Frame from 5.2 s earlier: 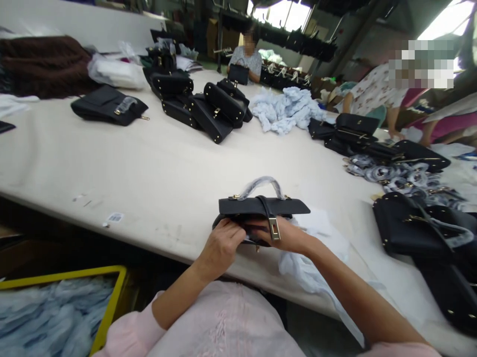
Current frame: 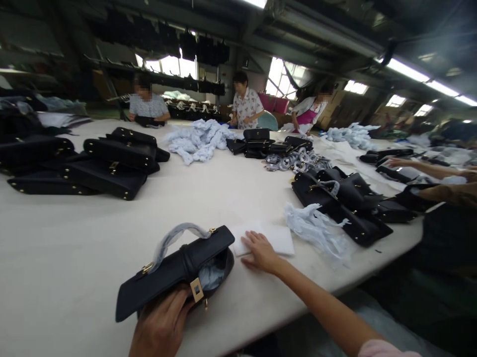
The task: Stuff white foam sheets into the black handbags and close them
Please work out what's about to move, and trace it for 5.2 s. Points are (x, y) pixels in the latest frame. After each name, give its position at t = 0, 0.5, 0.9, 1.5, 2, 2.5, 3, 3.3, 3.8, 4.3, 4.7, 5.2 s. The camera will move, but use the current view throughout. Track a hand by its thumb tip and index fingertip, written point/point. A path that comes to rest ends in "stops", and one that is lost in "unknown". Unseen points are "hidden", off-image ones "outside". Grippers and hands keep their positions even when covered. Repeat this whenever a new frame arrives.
black handbag with gold clasp: (179, 275) (184, 270) (176, 263) (174, 344) (177, 335) (190, 298) (192, 298) (191, 298) (145, 314) (145, 314) (145, 314) (184, 286)
thin translucent white sheet: hidden hidden (242, 206) (242, 206) (242, 206) (242, 206) (247, 204) (246, 198) (222, 235) (202, 322) (184, 309) (184, 307)
left hand: (190, 300)/(193, 289) (188, 292)/(193, 287) (184, 271)/(185, 275) (166, 309)/(168, 312) (165, 304)/(166, 308) (179, 270)/(180, 273) (178, 272)/(179, 281) (178, 271)/(179, 278) (202, 307)/(195, 271) (160, 335)/(154, 347) (155, 292)/(154, 275) (189, 307)/(195, 284)
right hand: (246, 255)/(243, 238) (242, 208)/(244, 200) (191, 264)/(169, 243) (178, 305)/(161, 301) (170, 288)/(151, 291) (188, 259)/(183, 258) (248, 209)/(255, 204) (248, 197)/(251, 199) (228, 244)/(222, 239) (231, 304)/(245, 267) (219, 307)/(203, 284) (231, 312)/(200, 286)

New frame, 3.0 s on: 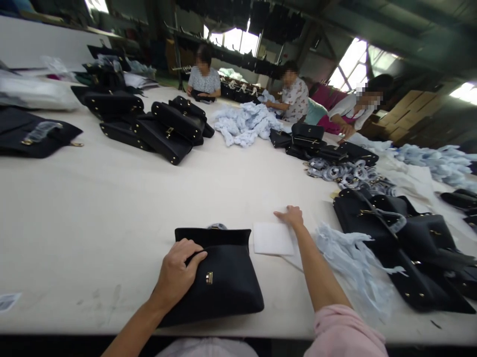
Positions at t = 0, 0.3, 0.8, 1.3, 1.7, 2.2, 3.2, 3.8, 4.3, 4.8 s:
black handbag with gold clasp: (212, 278) (211, 276) (176, 280) (176, 280) (176, 280) (212, 269) (205, 271) (202, 266) (215, 268) (221, 261)
thin translucent white sheet: (277, 203) (280, 197) (261, 235) (218, 305) (204, 284) (204, 283) (212, 284) (218, 270) (224, 275) (219, 275)
left hand: (205, 249)/(203, 256) (205, 247)/(204, 253) (229, 302)/(224, 258) (182, 300)/(175, 307) (183, 257)/(184, 242) (210, 286)/(220, 269) (214, 272)/(213, 258) (215, 258)/(216, 259) (218, 259)/(218, 260) (216, 263)/(215, 251)
right hand: (278, 210)/(286, 206) (283, 197)/(285, 201) (267, 248)/(259, 238) (248, 303)/(268, 271) (236, 300)/(226, 271) (244, 308)/(221, 269) (217, 275)/(216, 272) (213, 232)/(209, 237) (220, 253)/(216, 257) (224, 265)/(221, 254)

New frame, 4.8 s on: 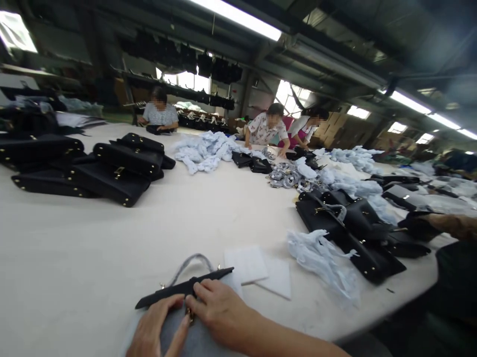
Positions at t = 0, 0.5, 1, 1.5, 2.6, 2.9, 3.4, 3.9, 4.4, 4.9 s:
black handbag with gold clasp: (186, 312) (187, 327) (175, 332) (168, 342) (162, 354) (183, 331) (231, 317) (248, 319) (249, 320) (243, 312)
thin translucent white sheet: (190, 332) (189, 351) (191, 349) (189, 353) outside (189, 340) (230, 337) (245, 342) (245, 339) (235, 328)
left hand: (184, 318)/(182, 302) (191, 319)/(190, 311) (189, 332)/(191, 314) (189, 332)/(193, 312) (182, 331)/(185, 306) (133, 344)/(124, 330) (176, 318)/(165, 285) (208, 297)/(199, 287) (198, 293)/(192, 301) (203, 294)/(193, 286)
right hand: (195, 315)/(190, 303) (202, 318)/(191, 313) (201, 313)/(186, 321) (191, 315)/(197, 314) (193, 311)/(185, 314) (239, 292)/(236, 283) (279, 292)/(256, 296) unknown

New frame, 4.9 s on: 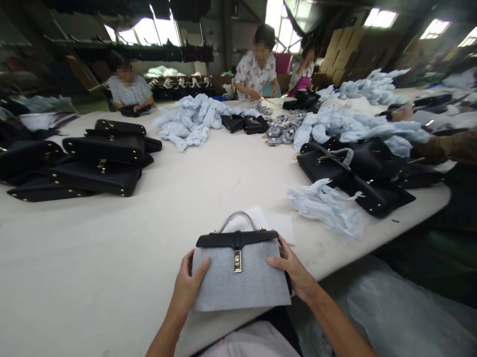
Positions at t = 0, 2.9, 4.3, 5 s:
black handbag with gold clasp: (97, 177) (97, 177) (185, 258) (204, 255)
left hand: (206, 258)/(199, 252) (156, 222)/(161, 223) (168, 272)/(167, 240) (174, 255)/(176, 262)
right hand: (271, 259)/(272, 232) (208, 189)/(203, 184) (215, 221)/(211, 224) (203, 297)/(208, 279)

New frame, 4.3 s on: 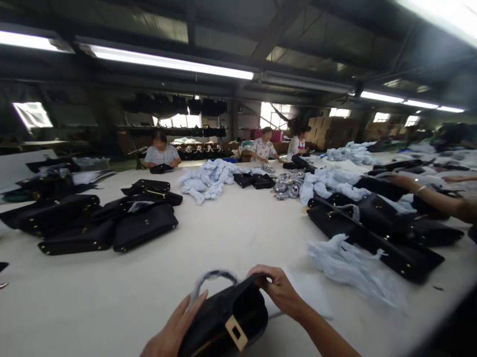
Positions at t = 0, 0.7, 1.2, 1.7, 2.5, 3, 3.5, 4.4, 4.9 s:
black handbag with gold clasp: (225, 319) (246, 319) (249, 324) outside outside outside outside outside outside
white foam pad: (282, 293) (282, 293) (282, 293) (282, 293) (286, 288) (284, 286) (276, 303) outside outside
left hand: (208, 338)/(204, 296) (216, 313)/(212, 327) (217, 324)/(202, 316) outside outside/(179, 354) outside outside outside outside
right hand: (251, 274)/(246, 278) outside/(247, 355) outside (268, 307)/(267, 315) (281, 288)/(276, 267) (285, 300)/(276, 270) unknown

